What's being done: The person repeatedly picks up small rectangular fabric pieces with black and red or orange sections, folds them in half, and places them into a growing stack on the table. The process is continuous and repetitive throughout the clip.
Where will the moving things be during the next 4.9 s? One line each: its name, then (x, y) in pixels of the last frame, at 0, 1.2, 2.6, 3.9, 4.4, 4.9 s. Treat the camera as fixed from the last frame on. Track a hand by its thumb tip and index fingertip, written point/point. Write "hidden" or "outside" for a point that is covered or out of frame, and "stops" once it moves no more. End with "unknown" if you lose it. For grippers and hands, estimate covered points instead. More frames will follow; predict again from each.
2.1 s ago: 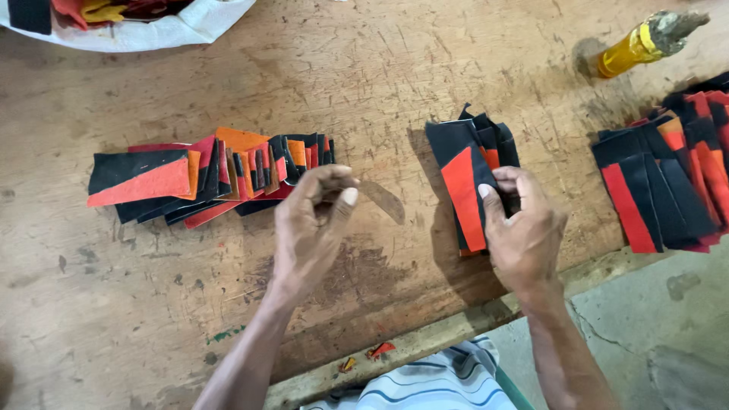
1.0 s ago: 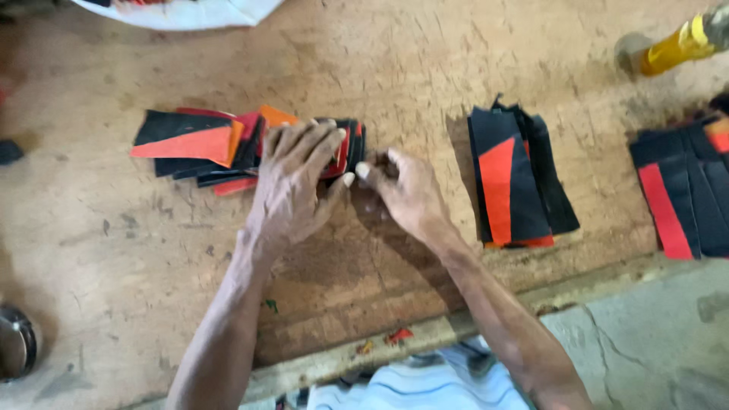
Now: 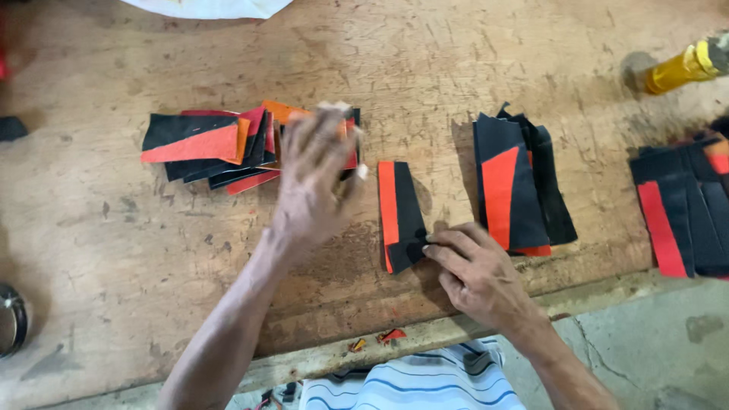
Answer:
black panel with orange stripe: (400, 211) (382, 243) (381, 244) (433, 217) (437, 221) (430, 229)
small black leather strip: (407, 253) (434, 232) (428, 234) (387, 186) (395, 195) (387, 214)
left hand: (361, 167)/(356, 131) (398, 229)/(402, 215) (400, 221)/(404, 213) (394, 205)/(396, 182) (396, 209)/(394, 189) (392, 193)/(403, 189)
right hand: (438, 263)/(427, 245) (429, 220)/(429, 206) (417, 216)/(418, 204) (414, 210)/(415, 198) (416, 213)/(415, 198) (419, 209)/(412, 207)

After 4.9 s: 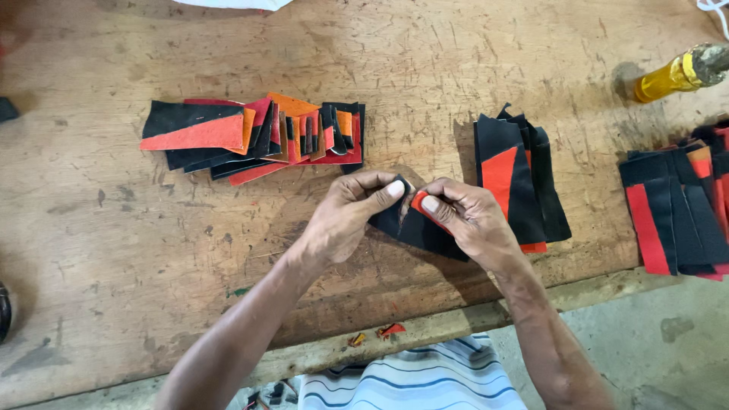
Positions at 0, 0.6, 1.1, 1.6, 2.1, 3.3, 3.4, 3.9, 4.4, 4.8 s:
black panel with orange stripe: (433, 227) (437, 235) (437, 239) (434, 243) (431, 245) (436, 243) (436, 243) (435, 246) (438, 241) (446, 242)
small black leather strip: (391, 210) (397, 228) (397, 232) (396, 235) (397, 244) (397, 234) (397, 234) (397, 239) (396, 232) (404, 227)
left hand: (398, 189)/(408, 185) (408, 205)/(413, 206) (408, 210)/(414, 209) (406, 213)/(412, 210) (405, 216)/(408, 212) (408, 216)/(407, 190) (409, 215)/(407, 188) (406, 218)/(405, 191) (405, 220)/(408, 190) (407, 229)/(409, 193)
right hand: (423, 206)/(416, 204) (428, 209)/(423, 218) (427, 214)/(426, 222) (423, 219)/(423, 222) (417, 220)/(421, 226) (425, 223)/(425, 228) (424, 222)/(424, 227) (419, 222)/(423, 226) (419, 236)/(417, 218) (425, 236)/(432, 235)

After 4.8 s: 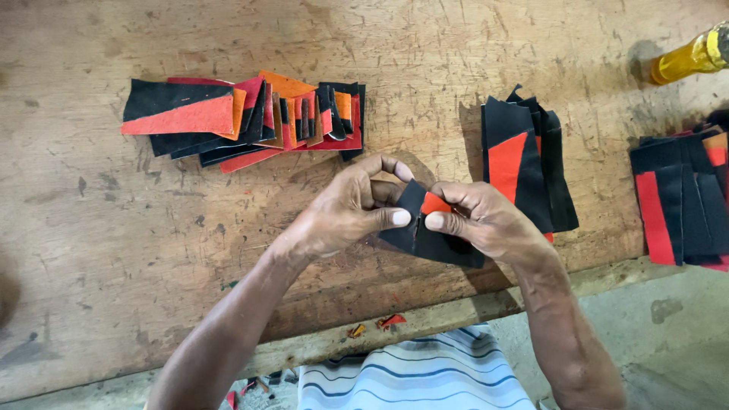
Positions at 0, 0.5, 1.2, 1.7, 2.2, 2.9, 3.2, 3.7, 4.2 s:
small black leather strip: (403, 216) (401, 215) (403, 213) (408, 203) (408, 200) (407, 196) (405, 195) stops
left hand: (408, 219)/(409, 180) (408, 216)/(403, 179) (411, 214)/(405, 182) (408, 220)/(412, 181) (407, 218)/(406, 177) (412, 203)/(415, 197) (409, 203)/(407, 201) (404, 197)/(412, 186) (406, 196)/(410, 184)
right hand: (425, 226)/(432, 224) (428, 220)/(422, 218) (422, 222)/(422, 218) (429, 230)/(430, 224) (430, 227)/(422, 213) (432, 209)/(426, 207) (428, 212)/(429, 210) (425, 207)/(419, 197) (412, 208)/(407, 206)

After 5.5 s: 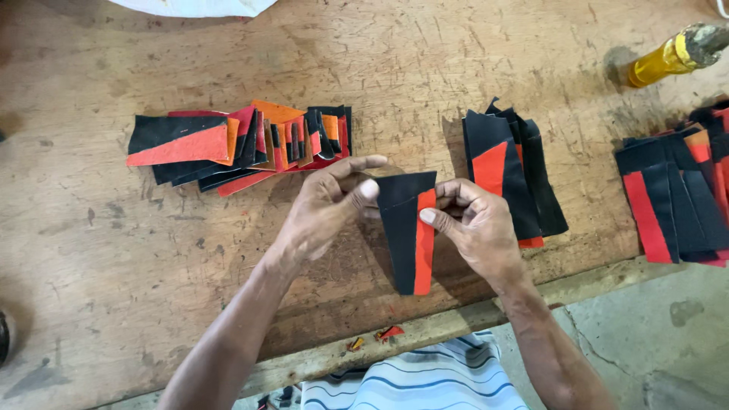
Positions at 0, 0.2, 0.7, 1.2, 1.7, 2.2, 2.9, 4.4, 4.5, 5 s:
black panel with orange stripe: (410, 240) (412, 243) (498, 192) (484, 163) stops
small black leather strip: (406, 187) (405, 191) (492, 132) (487, 129) stops
red panel with black stripe: hidden hidden hidden hidden hidden (371, 158) (391, 212) (391, 241) stops
wide black leather piece: hidden hidden hidden hidden hidden hidden (399, 256) (441, 233) (441, 233) (435, 235)
left hand: (377, 188)/(384, 164) (371, 178)/(381, 165) (328, 159)/(324, 139) (256, 131)/(237, 98) (354, 182)/(356, 124) (350, 172)/(351, 133) (350, 171)/(361, 135) (404, 224)/(415, 212) (402, 226)/(409, 208) (404, 224)/(407, 211)
right hand: (424, 216)/(428, 196) (425, 218)/(429, 199) (508, 164)/(535, 130) (338, 175)/(363, 130) (365, 186)/(385, 137) (374, 191)/(375, 154) (429, 266)/(416, 252) (438, 208)/(441, 194) (435, 208)/(439, 193) (425, 212)/(431, 197)

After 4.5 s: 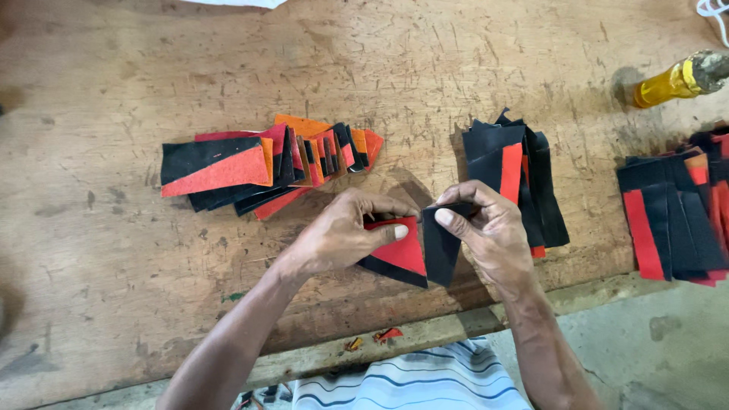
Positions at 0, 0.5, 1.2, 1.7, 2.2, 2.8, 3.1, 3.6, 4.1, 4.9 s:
red panel with black stripe: (395, 251) (393, 249) (393, 252) (391, 257) (388, 259) (386, 258) (387, 261) (423, 230) (441, 238) (441, 234)
wide black leather piece: (443, 243) (437, 244) (436, 247) (433, 250) (429, 250) (428, 248) (429, 249) (411, 188) (401, 204) (398, 205)
left hand: (405, 234)/(413, 217) (408, 233)/(410, 219) (405, 233)/(406, 226) (400, 230)/(398, 229) (400, 252)/(391, 247) (402, 248)/(395, 244) (397, 247)/(390, 248) (411, 226)/(415, 192) (410, 234)/(407, 202) (409, 225)/(408, 197)
right hand: (438, 218)/(443, 202) (428, 221)/(435, 206) (425, 222)/(433, 210) (414, 224)/(425, 211) (418, 238)/(415, 221) (414, 238)/(414, 219) (411, 239)/(413, 221) (419, 226)/(425, 190) (420, 229)/(417, 212) (421, 225)/(420, 211)

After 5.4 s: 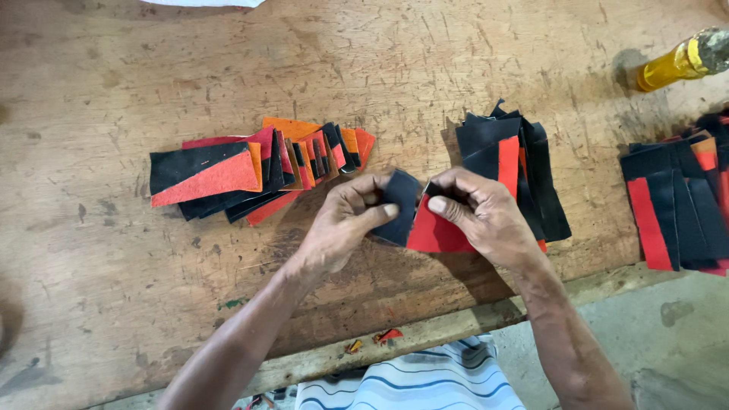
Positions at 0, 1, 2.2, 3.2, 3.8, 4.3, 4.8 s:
red panel with black stripe: (441, 224) (433, 237) (437, 245) (438, 248) (435, 251) (435, 243) (435, 244)
wide black leather piece: (396, 208) (393, 233) (394, 241) (392, 239) (393, 246) (387, 234) (394, 230)
left hand: (397, 211)/(405, 187) (405, 209)/(412, 207) (405, 216)/(411, 218) (406, 220)/(411, 206) (404, 223)/(408, 211) (400, 210)/(406, 198) (402, 220)/(401, 212)
right hand: (430, 203)/(427, 196) (426, 212)/(428, 215) (426, 216)/(427, 223) (420, 224)/(428, 226) (418, 222)/(429, 229) (416, 236)/(423, 230) (414, 227)/(413, 222)

